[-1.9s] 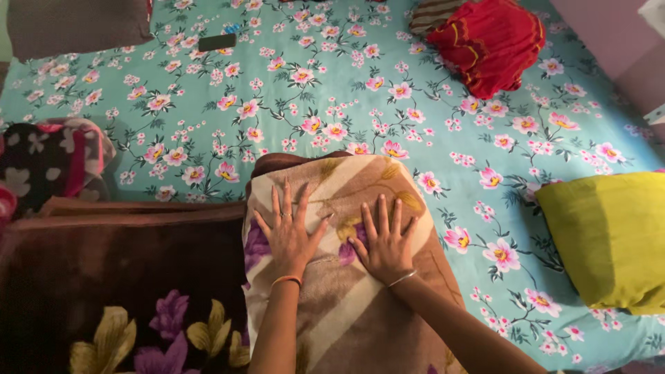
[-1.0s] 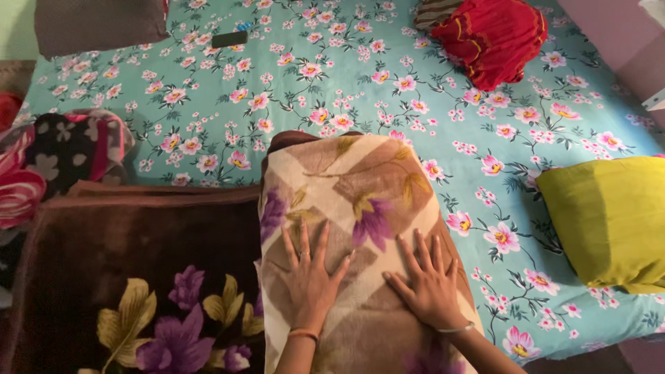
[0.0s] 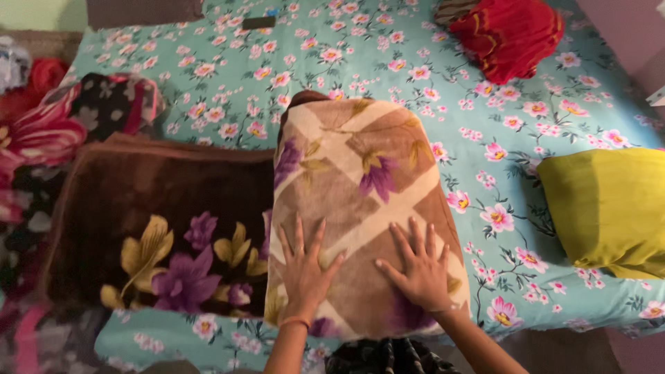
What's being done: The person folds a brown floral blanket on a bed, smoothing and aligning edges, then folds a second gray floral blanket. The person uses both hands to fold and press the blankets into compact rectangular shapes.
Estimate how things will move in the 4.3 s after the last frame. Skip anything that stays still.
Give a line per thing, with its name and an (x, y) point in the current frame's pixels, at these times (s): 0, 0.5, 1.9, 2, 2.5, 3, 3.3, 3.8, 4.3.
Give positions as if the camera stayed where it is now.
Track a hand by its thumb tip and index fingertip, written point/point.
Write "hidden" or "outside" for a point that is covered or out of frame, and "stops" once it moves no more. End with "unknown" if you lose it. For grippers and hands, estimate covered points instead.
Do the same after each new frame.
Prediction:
left hand: (346, 254)/(324, 218) (359, 264)/(345, 235) (374, 306)/(359, 268) (371, 309)/(352, 265) (332, 278)/(301, 244) (349, 271)/(332, 233) (348, 277)/(325, 231) (406, 245)/(403, 209) (366, 211)/(343, 174)
right hand: (378, 264)/(395, 223) (371, 283)/(380, 247) (391, 297)/(413, 261) (400, 296)/(424, 263) (464, 267)/(478, 259) (371, 261)/(380, 229) (415, 244)/(437, 221) (408, 226)/(426, 213) (381, 227)/(392, 196)

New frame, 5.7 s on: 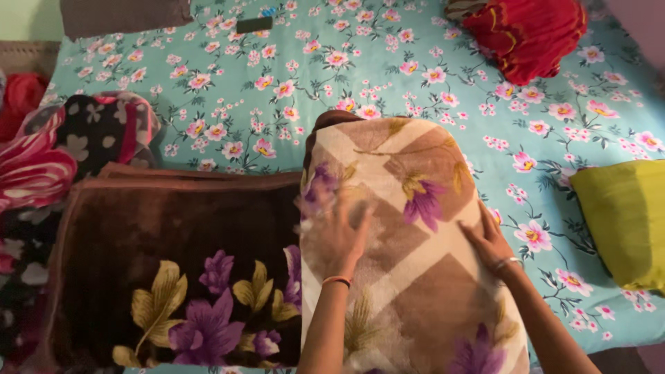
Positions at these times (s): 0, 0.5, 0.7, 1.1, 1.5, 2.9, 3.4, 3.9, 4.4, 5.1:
brown and beige floral blanket: (322, 260) (325, 252) (321, 248) (319, 248) (322, 241) (322, 259) (325, 253) (349, 244) (433, 259) (439, 270)
left hand: (371, 211)/(340, 181) (408, 169)/(401, 141) (383, 168)/(363, 139) (371, 150)/(344, 128) (370, 151)/(349, 124) (478, 309)/(465, 252) (500, 314)/(491, 259) (505, 274)/(497, 226) outside/(652, 257) (580, 261)/(555, 218)
right hand: (466, 228)/(484, 204) (388, 183)/(387, 158) (400, 183)/(416, 148) (443, 158)/(462, 154) (400, 154)/(412, 129) (511, 286)/(484, 287) (486, 286)/(459, 295) (495, 256)/(479, 262) (636, 299)/(610, 298) (634, 279)/(599, 284)

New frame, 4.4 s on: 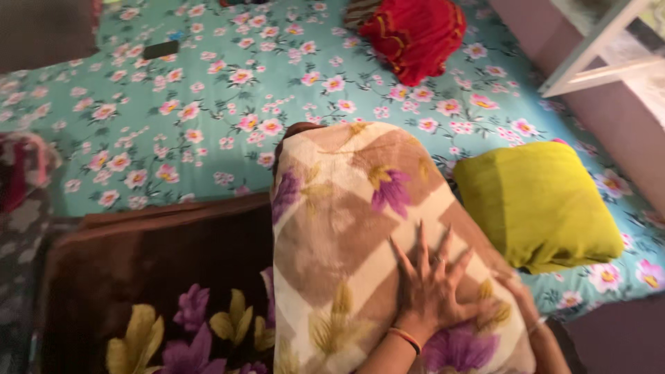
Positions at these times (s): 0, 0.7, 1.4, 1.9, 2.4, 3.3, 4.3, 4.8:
brown and beige floral blanket: (310, 270) (320, 280) (312, 280) (286, 285) (219, 293) (12, 338) (62, 302) (87, 272)
left hand: (493, 305)/(467, 248) (414, 259)/(386, 221) (383, 272)/(347, 230) (309, 280)/(277, 239) (175, 290)/(172, 258) outside outside (46, 207)/(27, 187)
right hand: (501, 282)/(485, 283) (503, 262)/(482, 270) (497, 258)/(479, 263) (466, 268)/(460, 270) (298, 301)/(315, 290) (89, 293)/(106, 244) (150, 213)/(149, 196) (143, 180)/(154, 174)

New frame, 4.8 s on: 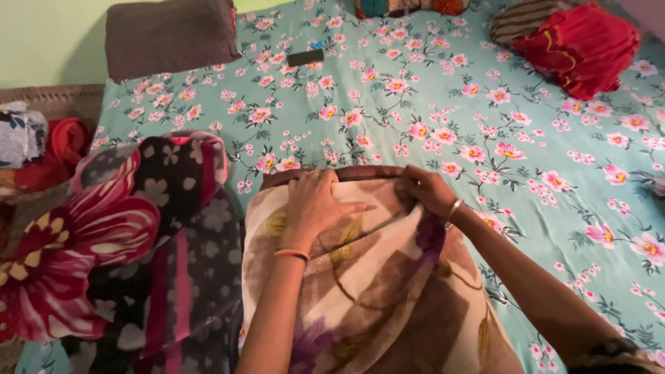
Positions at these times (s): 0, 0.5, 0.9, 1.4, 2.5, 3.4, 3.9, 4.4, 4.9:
brown and beige floral blanket: (369, 280) (369, 276) (373, 276) (372, 280) (378, 270) (363, 268) (364, 264) (365, 264) (369, 258)
left hand: (371, 208)/(333, 186) (339, 177)/(323, 178) (369, 195)/(350, 171) (325, 203)/(314, 189) (284, 178)/(282, 176) (415, 175)/(414, 172) (413, 195)/(410, 185) (403, 167)/(398, 164) (391, 161)/(373, 159)
right hand: (401, 186)/(405, 182) (394, 197)/(391, 179) (381, 173)/(378, 170) (372, 191)/(369, 183) (329, 172)/(321, 165) (441, 191)/(441, 195) (439, 200)/(441, 201) (428, 175)/(422, 173) (450, 180)/(448, 175)

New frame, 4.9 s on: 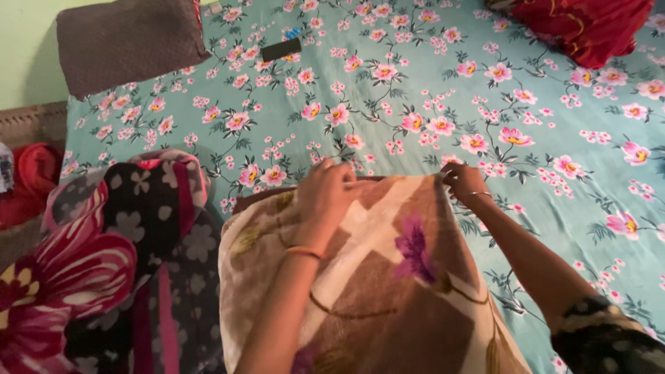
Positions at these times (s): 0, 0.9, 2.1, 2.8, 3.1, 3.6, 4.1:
brown and beige floral blanket: (362, 283) (350, 302) (360, 298) (358, 292) (340, 296) (362, 299) (364, 325)
left hand: (370, 185)/(351, 184) (311, 219)/(306, 208) (251, 230)/(242, 220) (236, 212)/(228, 208) (274, 226)/(256, 195) (324, 227)/(294, 198) (353, 294)/(331, 256)
right hand: (441, 181)/(439, 175) (349, 201)/(335, 189) (296, 199)/(294, 193) (278, 196)/(273, 191) (299, 199)/(279, 171) (432, 226)/(433, 211) (399, 277)/(407, 241)

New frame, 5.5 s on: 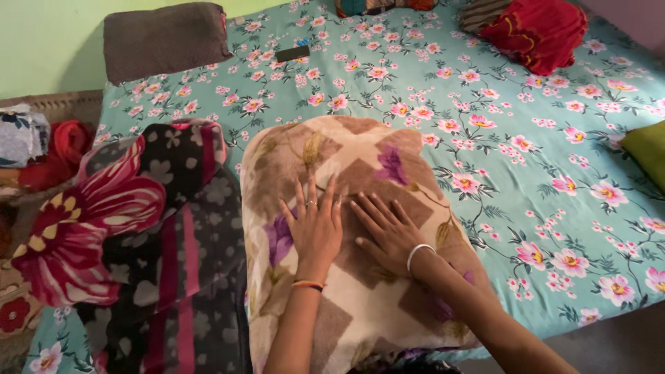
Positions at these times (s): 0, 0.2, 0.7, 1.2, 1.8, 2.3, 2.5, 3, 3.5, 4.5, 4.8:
brown and beige floral blanket: (355, 244) (362, 242) (359, 238) (363, 234) (360, 234) (363, 236) (364, 238) (367, 241) (357, 236) (358, 230) (357, 237)
left hand: (338, 205)/(332, 176) (345, 216)/(339, 188) (328, 231)/(282, 203) (315, 230)/(265, 208) (348, 245)/(321, 212) (350, 248)/(311, 211) (348, 250)/(309, 212) (364, 312)/(339, 264) (351, 369)/(334, 317) (297, 361)/(283, 323) outside/(281, 332)
right hand: (361, 239)/(357, 202) (357, 218)/(361, 180) (365, 223)/(388, 180) (426, 205)/(442, 186) (397, 241)/(409, 200) (411, 267)/(417, 235) (360, 319)/(353, 275) (356, 354)/(357, 282) (375, 344)/(357, 320) (486, 318)/(490, 299) (475, 344)/(487, 295)

